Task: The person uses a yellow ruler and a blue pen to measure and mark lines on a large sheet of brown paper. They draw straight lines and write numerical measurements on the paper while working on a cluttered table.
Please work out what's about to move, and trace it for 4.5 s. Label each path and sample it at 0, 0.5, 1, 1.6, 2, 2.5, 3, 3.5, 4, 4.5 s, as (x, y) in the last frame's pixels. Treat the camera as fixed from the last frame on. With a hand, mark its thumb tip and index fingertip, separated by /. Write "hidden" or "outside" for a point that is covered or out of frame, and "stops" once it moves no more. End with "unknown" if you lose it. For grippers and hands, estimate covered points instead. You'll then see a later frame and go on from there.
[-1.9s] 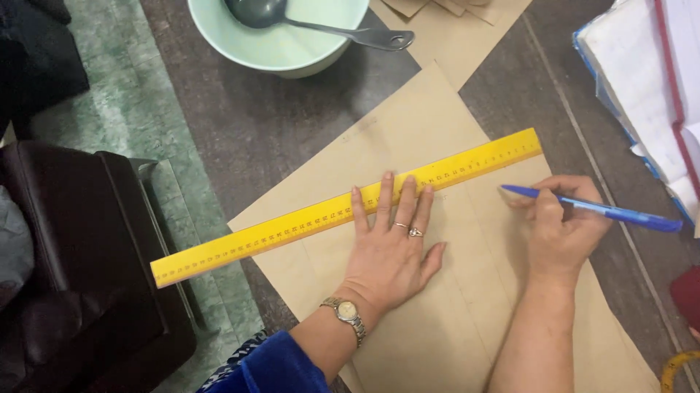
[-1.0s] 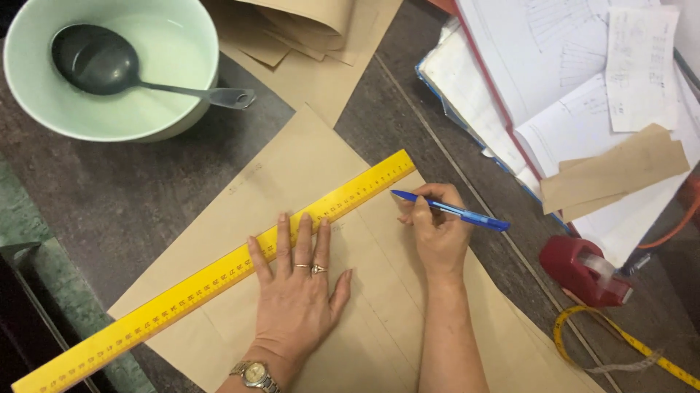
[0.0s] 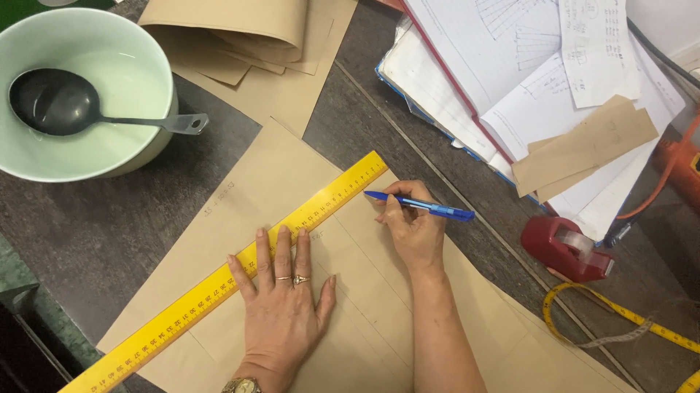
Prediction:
blue ballpoint pen: (420, 205) (419, 205) (405, 214) (393, 219) (387, 225) (381, 229) (360, 241) stops
long yellow ruler: (217, 284) (213, 287) (204, 293) (204, 295) (206, 296) (203, 298) (211, 294) (213, 293) (216, 291) (218, 289)
left hand: (335, 279)/(302, 232) (334, 279)/(303, 232) (334, 279)/(303, 232) (334, 280)/(302, 232) (333, 280)/(300, 237) (311, 274)/(294, 239) (286, 275)/(285, 249) (289, 292)/(281, 251) (288, 302)/(272, 260) (284, 308)/(271, 263)
right hand: (388, 199)/(387, 193) (388, 197)/(387, 194) (369, 209)/(369, 205) (358, 218)/(358, 214) (351, 222)/(351, 219) (341, 231)/(342, 228) (325, 241)/(319, 240) (326, 245)/(323, 239) stops

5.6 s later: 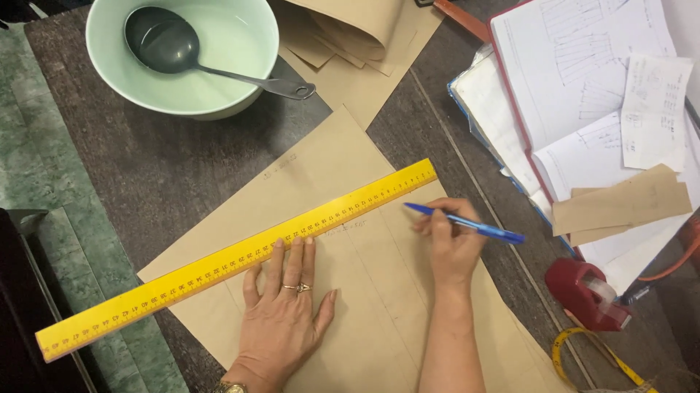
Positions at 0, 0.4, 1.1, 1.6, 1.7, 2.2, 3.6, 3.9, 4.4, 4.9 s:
blue ballpoint pen: (464, 223) (434, 225) (409, 232) (398, 239) (382, 245) (374, 246) (468, 217) (500, 219) (498, 223) (452, 223)
long yellow ruler: (237, 260) (240, 258) (244, 257) (245, 256) (246, 256) (251, 254) (242, 257) (245, 258) (258, 252) (255, 251)
left hand: (334, 292)/(311, 242) (335, 291)/(312, 241) (336, 292)/(311, 241) (336, 293)/(310, 244) (336, 293)/(310, 245) (336, 294)/(312, 247) (337, 291)/(314, 244) (327, 283)/(314, 235) (314, 274)/(316, 238) (315, 272)/(315, 238)
right hand: (435, 211)/(428, 209) (404, 219)/(402, 215) (374, 229)/(372, 224) (362, 238)/(358, 234) (351, 245)/(346, 240) (344, 250)/(339, 241) (437, 204)/(435, 201) (480, 201)/(477, 196) (477, 204)/(479, 197) (423, 211)/(420, 207)

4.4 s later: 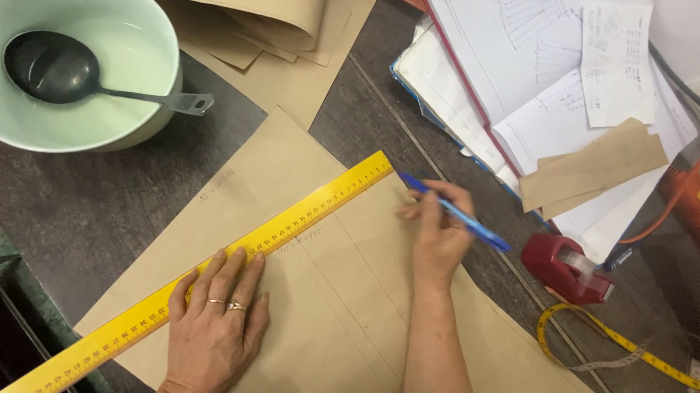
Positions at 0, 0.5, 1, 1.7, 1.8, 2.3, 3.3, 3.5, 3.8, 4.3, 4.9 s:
blue ballpoint pen: (453, 211) (404, 218) (395, 221) (396, 220) (395, 220) (396, 220) (364, 236) (366, 235) stops
right hand: (428, 193)/(429, 186) (371, 209)/(368, 206) (358, 215)/(358, 210) (358, 214)/(358, 208) (358, 213)/(357, 209) (359, 214)/(358, 209) (324, 234)/(324, 231) (325, 235)/(325, 228) (324, 235)/(324, 228) (325, 234)/(325, 230) (327, 237)/(325, 235)

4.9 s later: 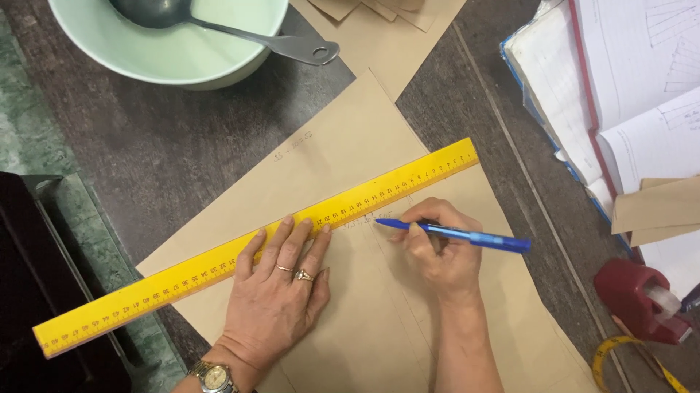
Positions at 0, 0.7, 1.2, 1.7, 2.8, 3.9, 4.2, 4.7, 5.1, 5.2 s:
blue ballpoint pen: (453, 234) (404, 242) (406, 240) (409, 238) (550, 220) (534, 217) (501, 220) (362, 255) stops
long yellow ruler: (257, 247) (261, 247) (265, 244) (277, 238) (277, 235) (278, 233) (281, 232) stops
left hand: (326, 270)/(327, 230) (322, 271)/(318, 247) (287, 250)/(303, 229) (295, 229)/(292, 210) (285, 223)/(285, 210) (280, 221)/(284, 210) (286, 220)/(286, 207) (294, 222)/(290, 201) stops
right hand: (405, 226)/(399, 222) (364, 244)/(357, 231) (366, 241)/(359, 229) (369, 235)/(361, 232) (513, 200)/(505, 200) (495, 201)/(486, 197) (458, 209)/(449, 205) (321, 256)/(315, 249) (317, 255)/(312, 256) (316, 256)/(310, 256)

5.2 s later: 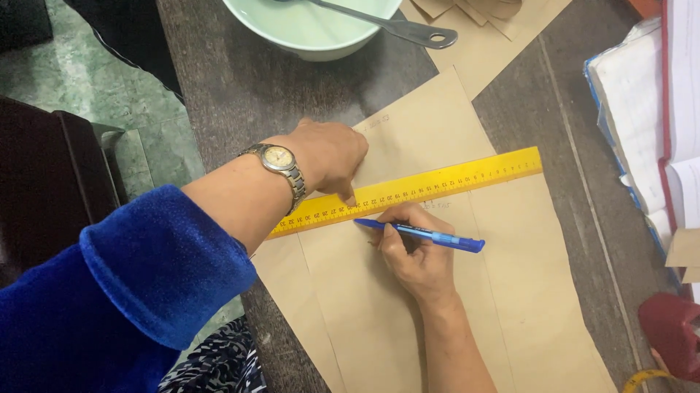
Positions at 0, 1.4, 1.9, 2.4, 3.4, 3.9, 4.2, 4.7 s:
blue ballpoint pen: (419, 234) (419, 232) (488, 226) (422, 235) stops
right hand: (381, 226)/(372, 226) (380, 225)/(371, 225) (458, 201)/(455, 194) (381, 226)/(374, 221) stops

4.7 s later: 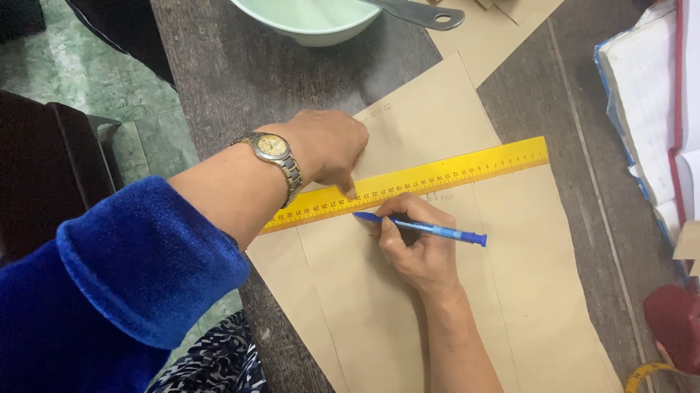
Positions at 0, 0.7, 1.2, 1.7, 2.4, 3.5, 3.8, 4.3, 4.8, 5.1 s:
blue ballpoint pen: (420, 226) (419, 226) (420, 225) (420, 223) (423, 222) (564, 284) (567, 239) (530, 201) (523, 203) (523, 202)
left hand: (348, 189)/(349, 163) (348, 190)/(348, 166) (348, 189)/(348, 166) (348, 190)/(347, 167) (347, 191)/(347, 166) (352, 191)/(348, 172) (352, 191)/(348, 174) (360, 187)/(360, 159) (355, 185)/(392, 180) (345, 189)/(391, 183)
right hand: (379, 218)/(375, 217) (381, 217)/(375, 218) (381, 217)/(375, 217) (384, 217)/(377, 216) (383, 216)/(378, 216) (555, 261)/(569, 242) (566, 224)/(572, 197) (523, 188)/(524, 165) (517, 188)/(515, 169) (517, 187)/(514, 171)

